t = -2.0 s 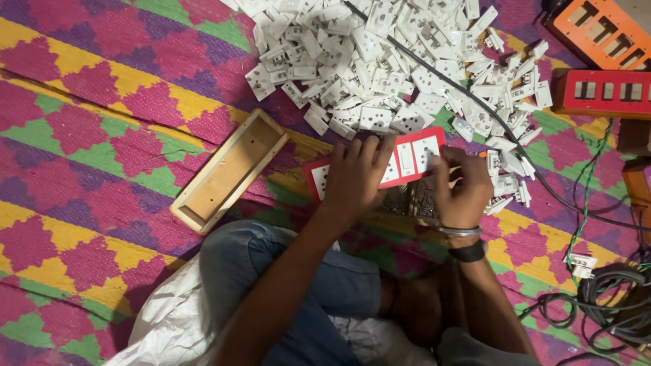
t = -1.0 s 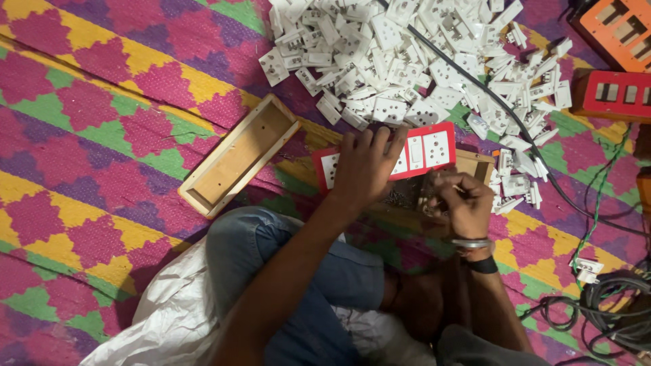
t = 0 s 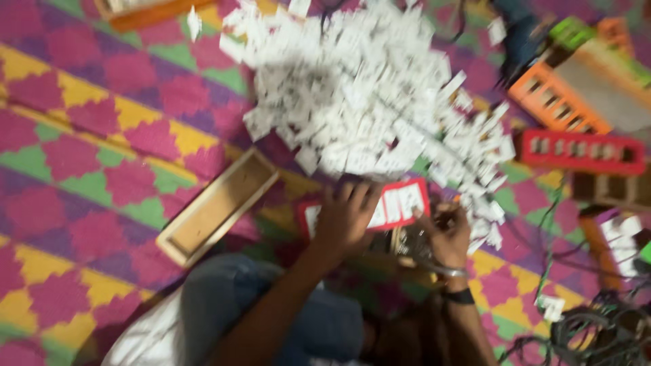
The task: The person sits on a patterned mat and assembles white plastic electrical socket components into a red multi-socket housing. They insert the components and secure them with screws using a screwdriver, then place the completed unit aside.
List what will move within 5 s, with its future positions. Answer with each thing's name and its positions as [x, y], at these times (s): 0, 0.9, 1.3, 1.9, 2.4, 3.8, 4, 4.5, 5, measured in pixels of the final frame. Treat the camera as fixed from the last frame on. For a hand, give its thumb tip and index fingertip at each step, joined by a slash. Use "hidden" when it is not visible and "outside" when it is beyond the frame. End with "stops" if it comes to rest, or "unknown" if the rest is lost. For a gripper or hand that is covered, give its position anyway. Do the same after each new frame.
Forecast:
red faceplate fitted with white sockets: [365, 209] [354, 197] [355, 200] [369, 214] [376, 214] [375, 222] [364, 218] [363, 222] [371, 232]
left hand: [374, 219]/[379, 179] [365, 214]/[366, 168] [364, 214]/[367, 170] [377, 221]/[387, 183] [379, 221]/[389, 185] [379, 233]/[399, 184] [371, 224]/[381, 173] [370, 213]/[382, 183] [371, 227]/[395, 197]
right hand: [420, 210]/[434, 209] [366, 235]/[367, 221] [381, 232]/[386, 228] [426, 200]/[425, 198] [420, 200]/[424, 198] [432, 231]/[430, 223] [408, 253]/[406, 234] [408, 244]/[408, 236] [422, 211]/[418, 205]

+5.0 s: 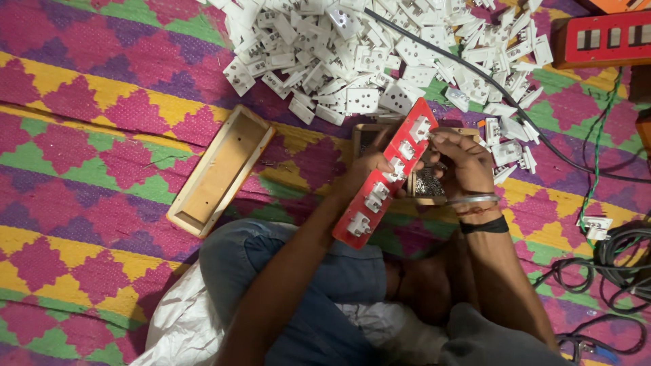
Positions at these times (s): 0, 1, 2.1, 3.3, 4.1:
left hand: [387, 167]/[410, 129] [384, 164]/[419, 153] [386, 169]/[420, 152] [390, 157]/[412, 160] [378, 148]/[402, 148]
right hand: [441, 141]/[436, 135] [435, 140]/[434, 134] [432, 149]/[442, 142] [424, 167]/[429, 128] [430, 176]/[428, 170]

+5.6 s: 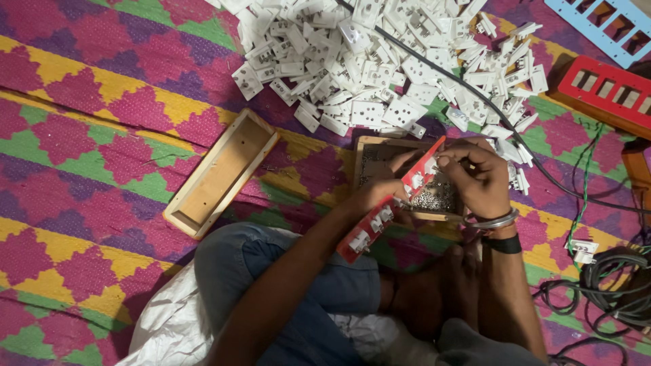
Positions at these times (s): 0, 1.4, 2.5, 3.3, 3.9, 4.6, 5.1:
left hand: [402, 189]/[420, 155] [405, 199]/[423, 161] [411, 201]/[422, 156] [409, 209]/[422, 162] [409, 206]/[423, 162] [411, 208]/[426, 159] [412, 210]/[427, 160]
right hand: [443, 162]/[443, 155] [442, 171]/[443, 161] [436, 169]/[440, 158] [450, 158]/[455, 159] [436, 173]/[440, 166] stops

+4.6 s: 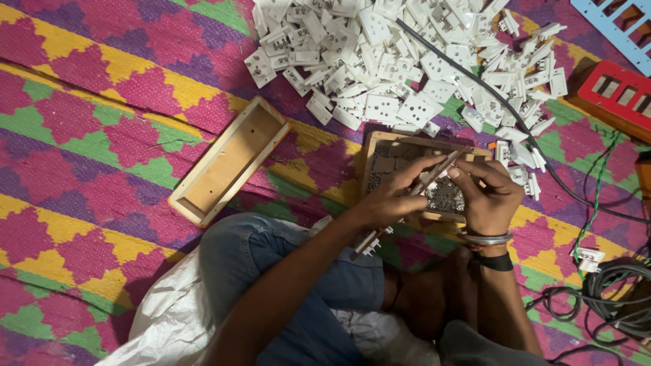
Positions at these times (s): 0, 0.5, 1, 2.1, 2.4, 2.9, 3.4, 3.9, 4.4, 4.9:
red faceplate fitted with white sockets: [406, 203] [406, 203] [406, 204] [410, 203] [406, 203] [396, 194] [389, 180] [398, 191] [403, 196] [404, 197]
left hand: [423, 204]/[441, 155] [424, 206]/[442, 157] [424, 200]/[441, 153] [423, 201]/[440, 154] [423, 203]/[440, 155] [416, 195]/[429, 153] [402, 166]/[413, 132] [412, 187]/[430, 159] [417, 190]/[436, 150] [418, 191]/[434, 151]
right hand: [452, 171]/[460, 162] [451, 171]/[459, 162] [451, 172]/[457, 161] [464, 163]/[460, 163] [460, 167]/[458, 160] [450, 172]/[439, 165] [452, 175]/[452, 172] [467, 162]/[468, 154] [457, 162]/[457, 154] [455, 159]/[457, 154]

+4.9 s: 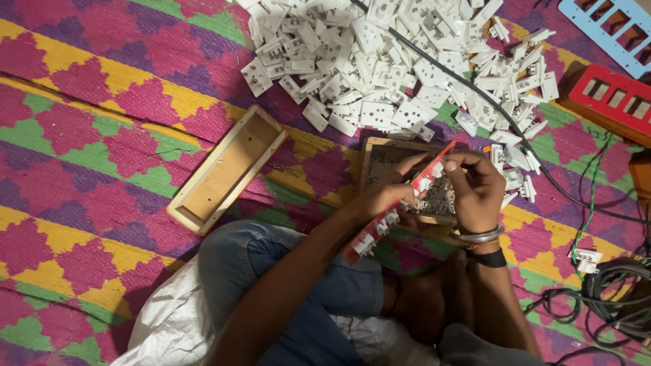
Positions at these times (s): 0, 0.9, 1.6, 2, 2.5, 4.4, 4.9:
red faceplate fitted with white sockets: [400, 202] [405, 207] [410, 206] [410, 207] [228, 137] [69, 102] [71, 107]
wooden housing box with orange sides: [228, 170] [228, 170] [228, 170] [228, 170] [228, 170] [79, 118] [82, 117]
left hand: [413, 196]/[428, 156] [420, 204]/[435, 160] [421, 209]/[437, 167] [424, 210]/[439, 167] [256, 164]/[271, 115] [99, 163]/[31, 138] [97, 180]/[37, 144]
right hand: [449, 164]/[451, 159] [455, 162]/[466, 162] [464, 162]/[478, 167] [463, 165]/[475, 167] [482, 180]/[485, 190] unknown

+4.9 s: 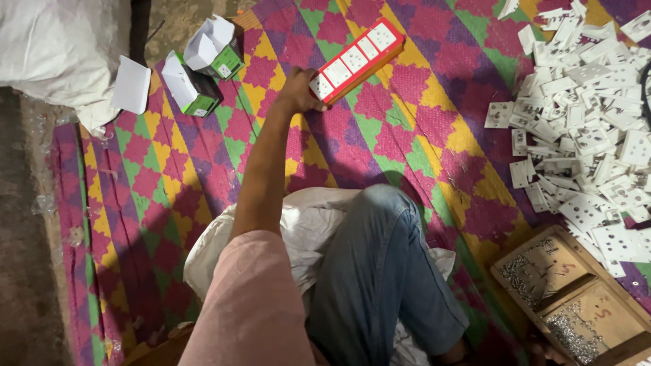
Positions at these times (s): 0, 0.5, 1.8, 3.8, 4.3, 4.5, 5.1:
empty red faceplate: hidden hidden outside outside [609, 282] [619, 207] [593, 123]
pale wooden housing box with orange sides: hidden hidden outside [434, 143] [401, 143] stops
left hand: [326, 111]/[320, 69] [326, 104]/[324, 85] [532, 219]/[540, 197] [400, 151]/[431, 132] [538, 225]/[573, 225] [552, 175]/[575, 166] [510, 119]/[541, 109]

